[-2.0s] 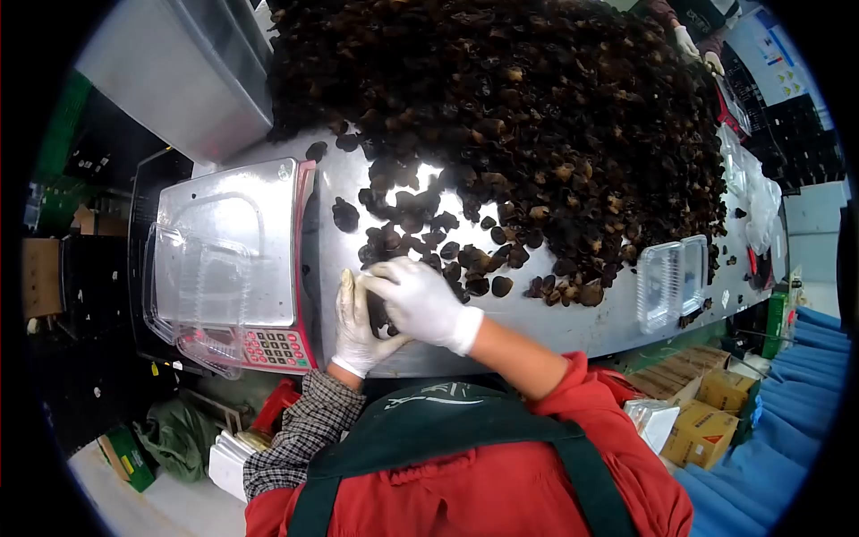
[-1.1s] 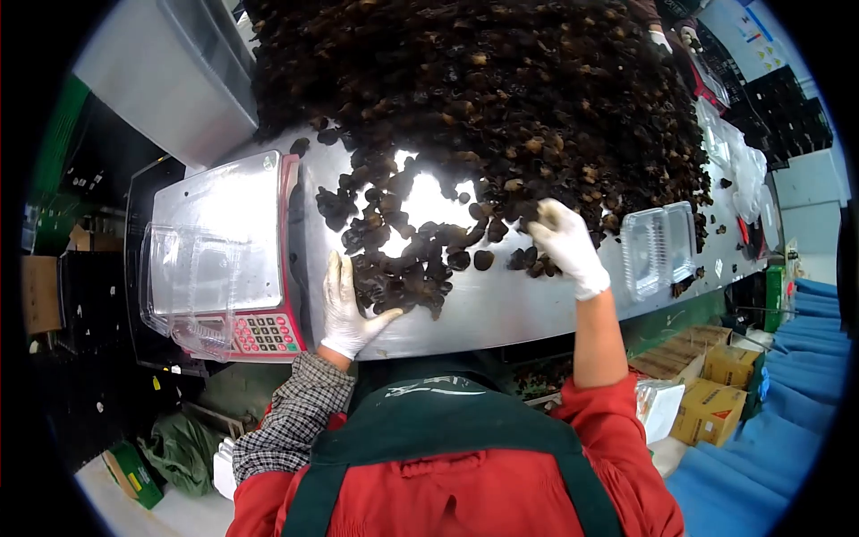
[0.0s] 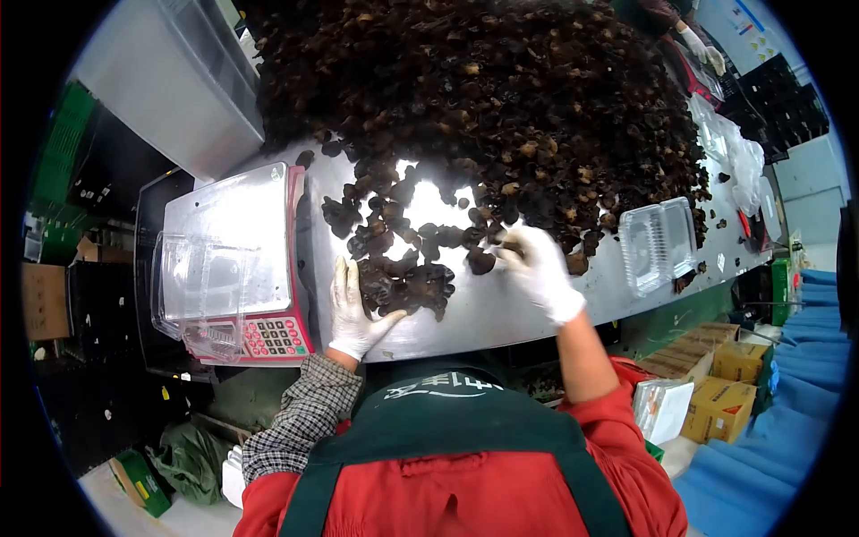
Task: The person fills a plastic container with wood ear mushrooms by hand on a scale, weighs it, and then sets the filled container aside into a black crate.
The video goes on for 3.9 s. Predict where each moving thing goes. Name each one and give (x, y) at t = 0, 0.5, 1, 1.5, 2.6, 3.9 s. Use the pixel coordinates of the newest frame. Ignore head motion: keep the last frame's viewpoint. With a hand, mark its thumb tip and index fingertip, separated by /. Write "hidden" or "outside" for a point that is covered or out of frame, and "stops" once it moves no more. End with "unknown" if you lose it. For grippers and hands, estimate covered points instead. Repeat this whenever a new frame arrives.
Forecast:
right hand: (504, 252)/(504, 246) (456, 242)/(452, 231) (458, 251)/(472, 247) (460, 228)/(477, 234) (526, 259)/(516, 233) (373, 188)/(358, 186)

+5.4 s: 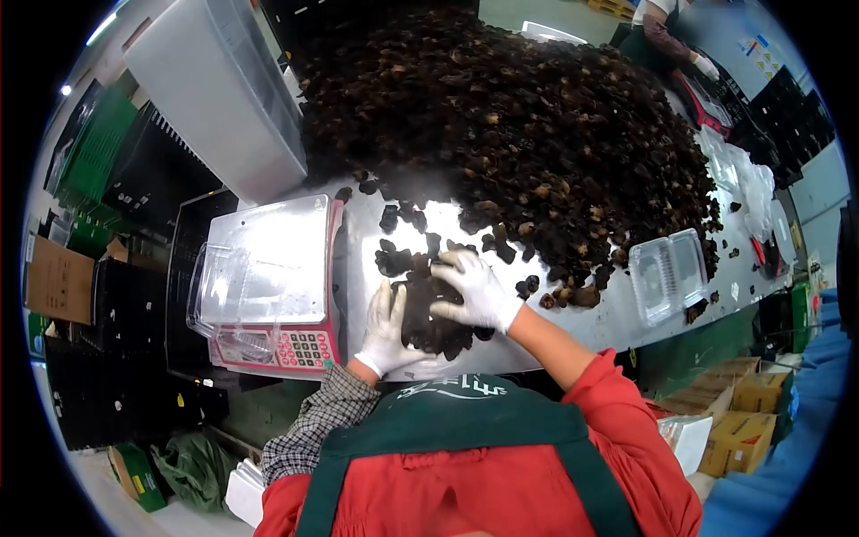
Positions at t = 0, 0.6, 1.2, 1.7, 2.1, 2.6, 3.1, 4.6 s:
handful of wood ear mushrooms: (429, 311) (442, 292) (239, 243) (244, 285) (250, 283) (251, 291) (254, 281) (234, 293)
left hand: (430, 356)/(403, 287) (443, 304)/(438, 274) (240, 268)/(245, 239) (258, 307)/(212, 276) (261, 305)/(213, 257) (160, 323)/(149, 310) (266, 306)/(243, 267) (203, 322)/(200, 312)
right hand: (435, 309)/(437, 269) (453, 304)/(444, 277) (257, 251)/(244, 231) (251, 282)/(234, 253) (242, 245)/(232, 239) (324, 269)/(314, 221) (257, 286)/(260, 282) (255, 323)/(257, 314)

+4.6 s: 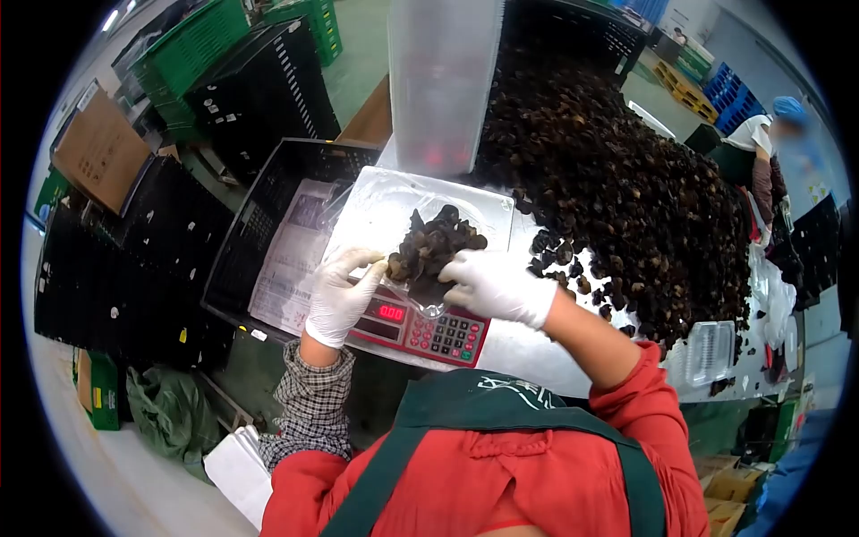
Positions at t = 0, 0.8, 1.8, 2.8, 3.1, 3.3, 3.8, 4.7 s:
clear plastic clamshell container: (419, 247) (424, 240) (449, 254) (304, 271) (335, 228) (334, 218) hidden hidden
handful of wood ear mushrooms: (435, 251) (435, 251) (440, 258) (302, 263) (332, 224) hidden hidden hidden
left hand: (383, 269)/(381, 257) (304, 226)/(350, 249) (415, 309)/(411, 305) (303, 266)/(304, 273) (330, 239)/(334, 245) (318, 189)/(320, 190) outside (540, 293)/(539, 273)
right hand: (453, 293)/(454, 284) (544, 255)/(551, 235) (509, 268)/(510, 264) (623, 318)/(617, 321) (653, 373)/(648, 375) (638, 372)/(634, 375) (629, 391)/(629, 393) (692, 366)/(695, 367)

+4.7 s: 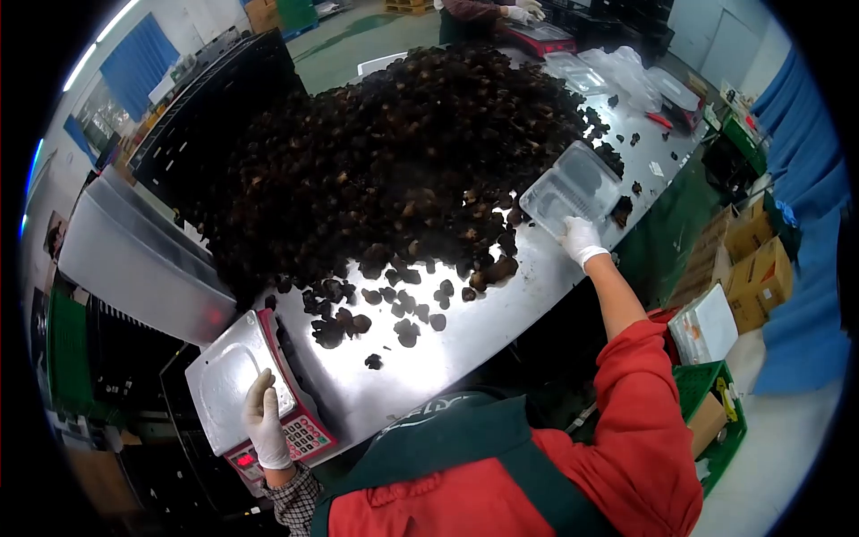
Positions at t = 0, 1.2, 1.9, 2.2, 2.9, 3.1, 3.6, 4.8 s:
clear plastic clamshell container: (248, 376) (231, 388) stops
open clear plastic clamshell tray: (572, 192) (549, 208) stops
handful of wood ear mushrooms: hidden (322, 333) (336, 321) (319, 297) (318, 331) (319, 346) (323, 341) (365, 359)
left hand: (271, 391)/(265, 372) (361, 385)/(349, 364) (353, 328)/(334, 319) (355, 297)/(327, 281) (337, 349)/(309, 341) (358, 363)/(309, 349) (361, 359)/(304, 349) (370, 375)/(327, 350)
right hand: (558, 237)/(564, 233) (419, 322)/(414, 313) (492, 340)/(488, 338) (406, 317)/(394, 308) (335, 296)/(320, 289) (337, 339)/(324, 338) (330, 289)/(330, 286) (382, 330)/(362, 321)

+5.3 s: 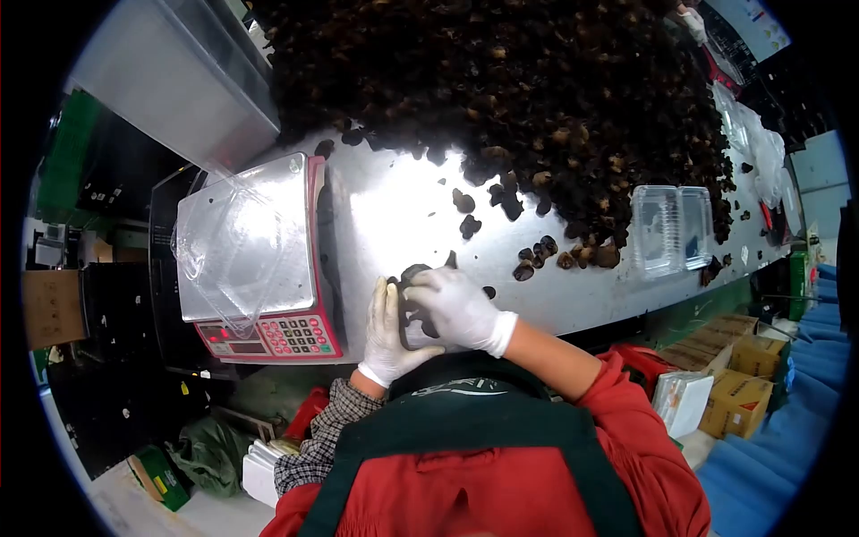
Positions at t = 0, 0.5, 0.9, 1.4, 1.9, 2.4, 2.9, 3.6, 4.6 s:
handful of wood ear mushrooms: (419, 303) (443, 307) (441, 305) (363, 229) (250, 250) (250, 260) stops
small handful of wood ear mushrooms: (536, 256) (536, 256) (536, 256) (536, 256) (536, 256) (536, 256) (569, 263) (566, 272) (571, 278)
left hand: (439, 350)/(391, 286) (443, 360)/(413, 283) (439, 343)/(440, 296) (363, 268)/(356, 228) (235, 284)/(197, 240) (501, 304)/(500, 296) (554, 294)/(565, 253) (560, 301)/(571, 240) (563, 313)/(576, 243)
right hand: (432, 304)/(413, 291) (482, 315)/(468, 287) (451, 346)/(448, 289) (379, 252)/(359, 216) (269, 267)/(248, 207) (588, 283)/(594, 265) (577, 288)/(581, 259) (592, 287)/(585, 260) (608, 284)/(608, 255)

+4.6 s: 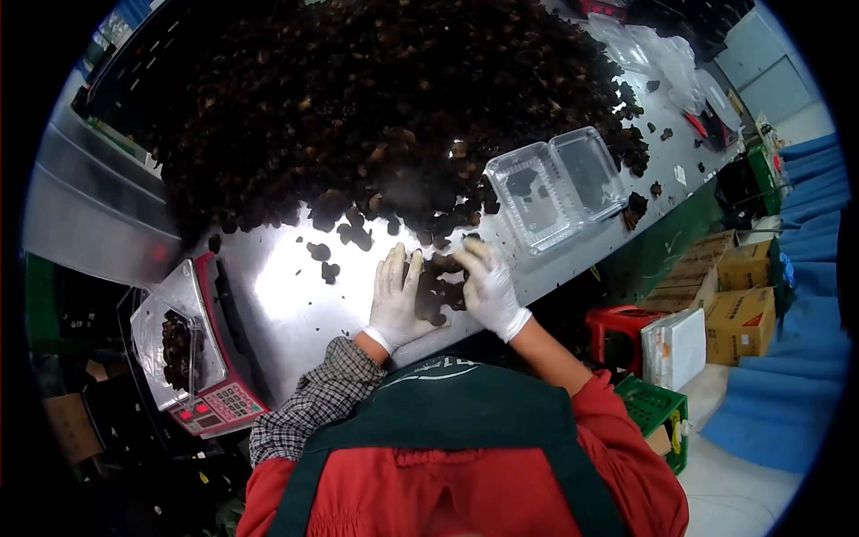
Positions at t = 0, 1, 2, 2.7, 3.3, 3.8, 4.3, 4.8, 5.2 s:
handful of wood ear mushrooms: (179, 350) (179, 350) (179, 350) (179, 350) (179, 350) (179, 350) (179, 350) (177, 355) (171, 366)
small handful of wood ear mushrooms: (438, 286) (423, 239) hidden hidden hidden hidden hidden hidden hidden
left hand: (445, 322)/(417, 253) (422, 256)/(423, 233) (115, 365)/(112, 348) (151, 411)/(134, 402) (138, 335)/(136, 326) (114, 368)/(122, 348) (87, 410)/(84, 396) (191, 410)/(181, 400) (191, 420)/(168, 407)
right hand: (477, 278)/(458, 251) (434, 249)/(417, 225) (141, 339)/(126, 315) (241, 263)/(237, 239) (147, 355)/(139, 330) (136, 358)/(107, 343) (446, 339)/(458, 318) (185, 354)/(180, 350) (154, 336)/(153, 332)

